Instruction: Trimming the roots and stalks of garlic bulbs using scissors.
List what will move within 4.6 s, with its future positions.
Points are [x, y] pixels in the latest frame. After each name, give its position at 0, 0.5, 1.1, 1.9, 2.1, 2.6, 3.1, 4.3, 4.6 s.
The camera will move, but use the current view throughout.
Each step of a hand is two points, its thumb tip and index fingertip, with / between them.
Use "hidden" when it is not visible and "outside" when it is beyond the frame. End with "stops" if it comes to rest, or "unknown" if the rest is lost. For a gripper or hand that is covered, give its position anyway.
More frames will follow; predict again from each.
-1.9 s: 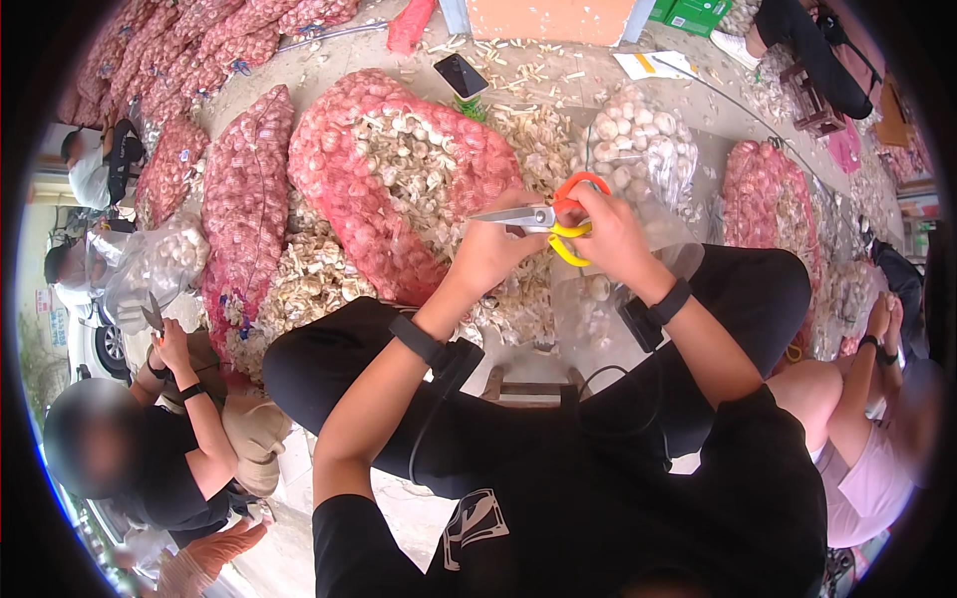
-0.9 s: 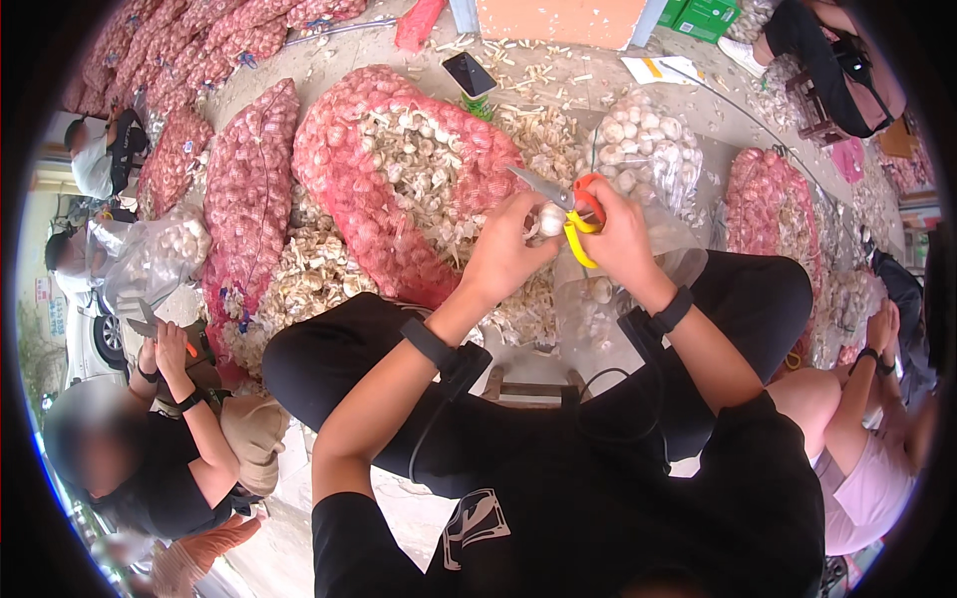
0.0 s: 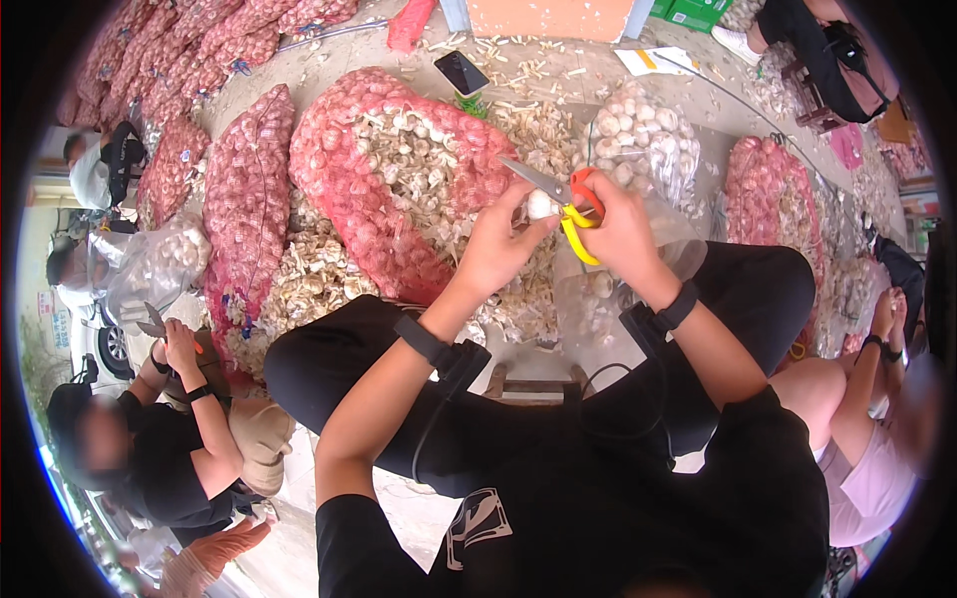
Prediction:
scissors with yellow and orange handles: [570, 200] [588, 194] [580, 196] [585, 196] [587, 191] [574, 205] [582, 194] [567, 207] [571, 200]
left hand: [550, 222]/[544, 183] [547, 217]/[544, 180] [548, 224]/[548, 177] [551, 214]/[553, 205] [535, 203]/[542, 206] [523, 193]/[543, 201] [521, 194]/[540, 205] [526, 194]/[538, 221] [523, 196]/[529, 221]
right hand: [559, 218]/[572, 187] [567, 202]/[579, 182] [552, 206]/[569, 174] [561, 197]/[580, 181] [553, 201]/[574, 189] [562, 216]/[574, 184] [562, 195]/[572, 179] [533, 233]/[551, 201] [536, 228]/[551, 200]

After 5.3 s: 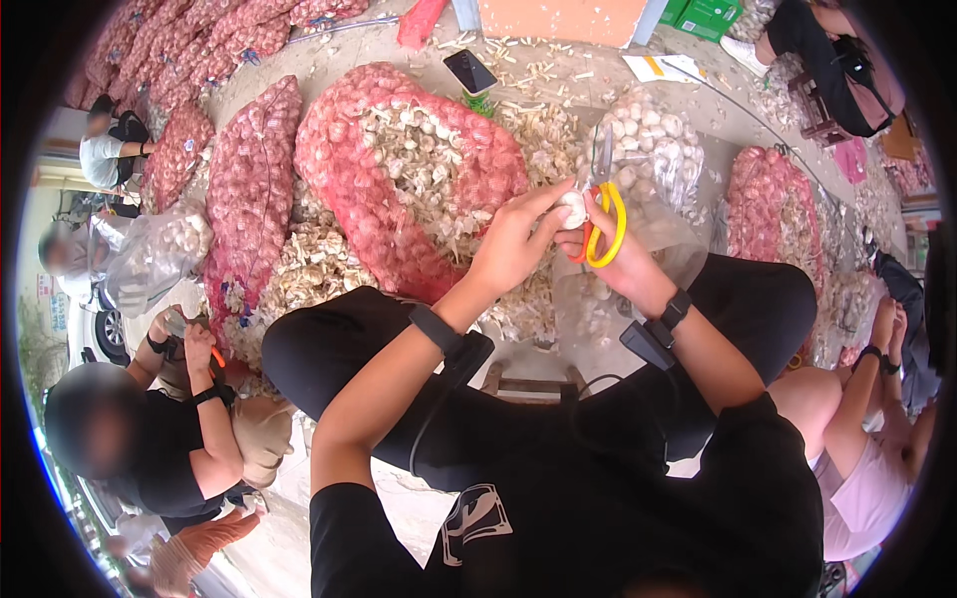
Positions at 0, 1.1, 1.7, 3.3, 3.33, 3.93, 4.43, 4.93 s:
scissors with yellow and orange handles: [601, 194] [603, 193] [614, 206] [624, 201] [629, 198] [606, 214] stops
white garlic bulb: [571, 209] [553, 197] [566, 207] [567, 207] [567, 208] [563, 205] [568, 208] [570, 216]
left hand: [565, 221]/[566, 182] [564, 217]/[554, 181] [574, 229]/[566, 193] [575, 230]/[564, 197] [574, 229]/[564, 197] [570, 227]/[562, 191] [569, 230]/[566, 192] [569, 236]/[572, 201]
right hand: [589, 197]/[573, 200] [586, 205]/[589, 209] [575, 220]/[594, 175] [586, 214]/[599, 184] [589, 211]/[602, 182] [578, 220]/[593, 192] [583, 228]/[593, 194] [582, 236]/[590, 200]

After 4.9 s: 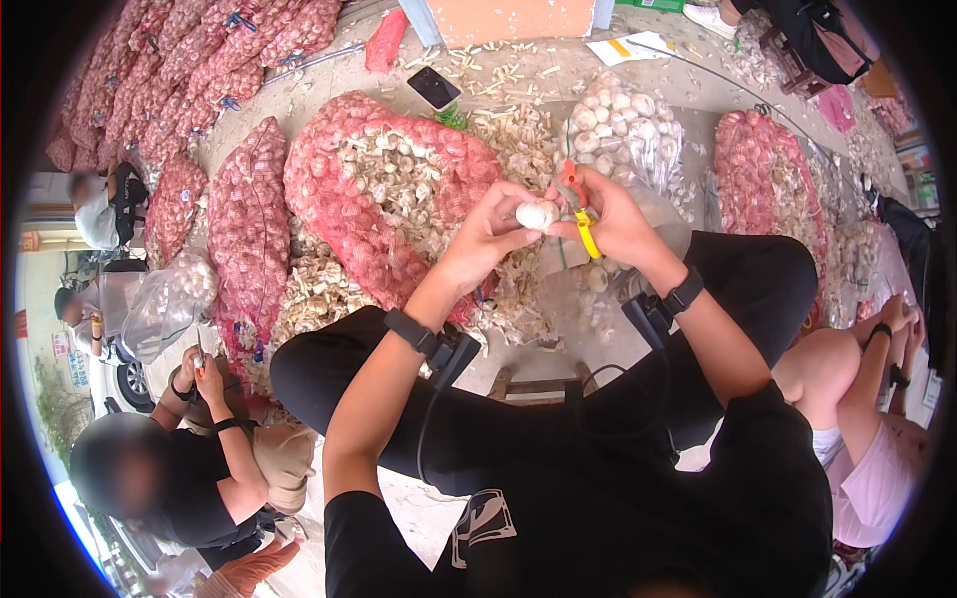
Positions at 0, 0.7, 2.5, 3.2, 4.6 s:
scissors with yellow and orange handles: [577, 206] [580, 209] [665, 135] [594, 164] [441, 176]
white garlic bulb: [535, 215] [536, 217] [557, 319] hidden hidden
clear plastic bag of trimmed garlic: [595, 287] [595, 287] [610, 268] [604, 268] [595, 240]
left hand: [536, 235]/[533, 201] [536, 236]/[532, 201] [566, 304]/[569, 300] [556, 312]/[566, 288] [536, 320]/[546, 306]
right hand: [551, 234]/[554, 196] [548, 235]/[561, 201] [631, 141]/[637, 141] [575, 187]/[599, 173] [455, 174]/[445, 160]

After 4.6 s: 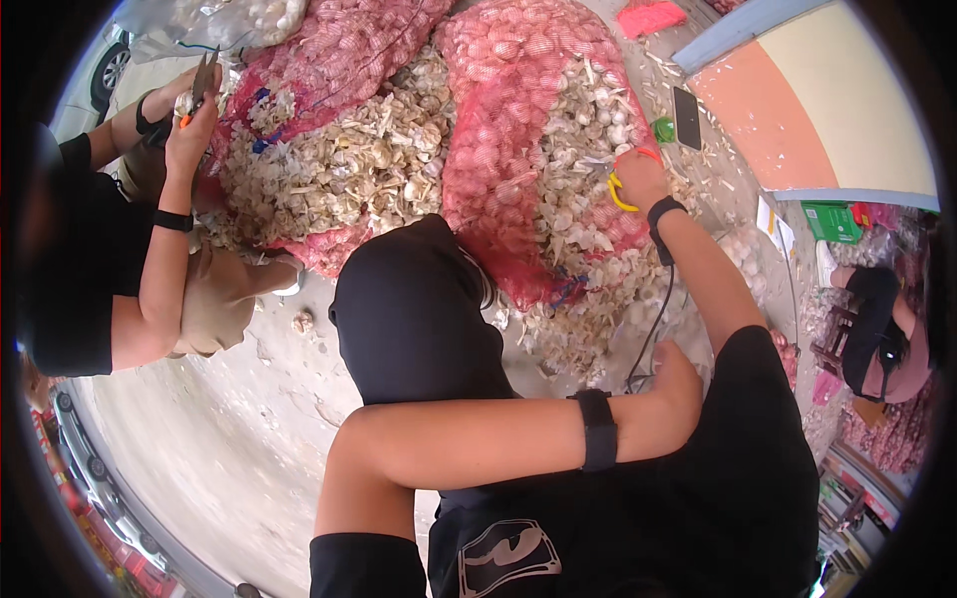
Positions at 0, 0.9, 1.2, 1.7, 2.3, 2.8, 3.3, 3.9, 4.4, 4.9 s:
scissors with yellow and orange handles: [615, 176] [722, 276] [743, 344] [717, 359] [732, 362] [699, 346] [659, 227] [643, 199] [692, 229] [715, 335]
white garlic bulb: hidden hidden [747, 281] [737, 294] hidden hidden hidden hidden [662, 113] [725, 269]
left hand: [656, 416]/[661, 406] [710, 264]/[713, 232] [746, 302]/[753, 257] [724, 303]/[738, 270] [731, 253]/[734, 231] [742, 99]/[736, 78] [650, 7]/outside [686, 39]/[699, 30] [692, 118]/[677, 94] [731, 294]/[732, 252]
right hand: [627, 189]/[632, 171] [705, 292]/[706, 280] [722, 366]/[725, 359] [702, 365]/[711, 348] [717, 369]/[728, 357] [688, 365]/[697, 350] [652, 234]/[673, 223] [642, 204]/[644, 186] [686, 240]/[694, 225] [705, 346]/[710, 342]

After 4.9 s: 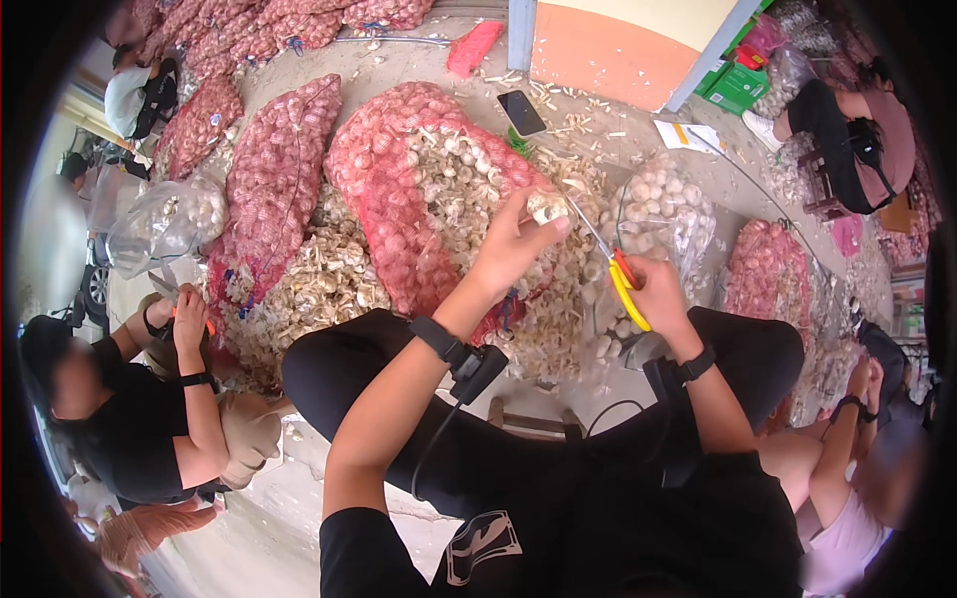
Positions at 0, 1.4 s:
scissors with yellow and orange handles: [615, 265] [656, 258]
white garlic bulb: [547, 209] [595, 253]
left hand: [562, 224]/[551, 192] [595, 256]/[595, 230]

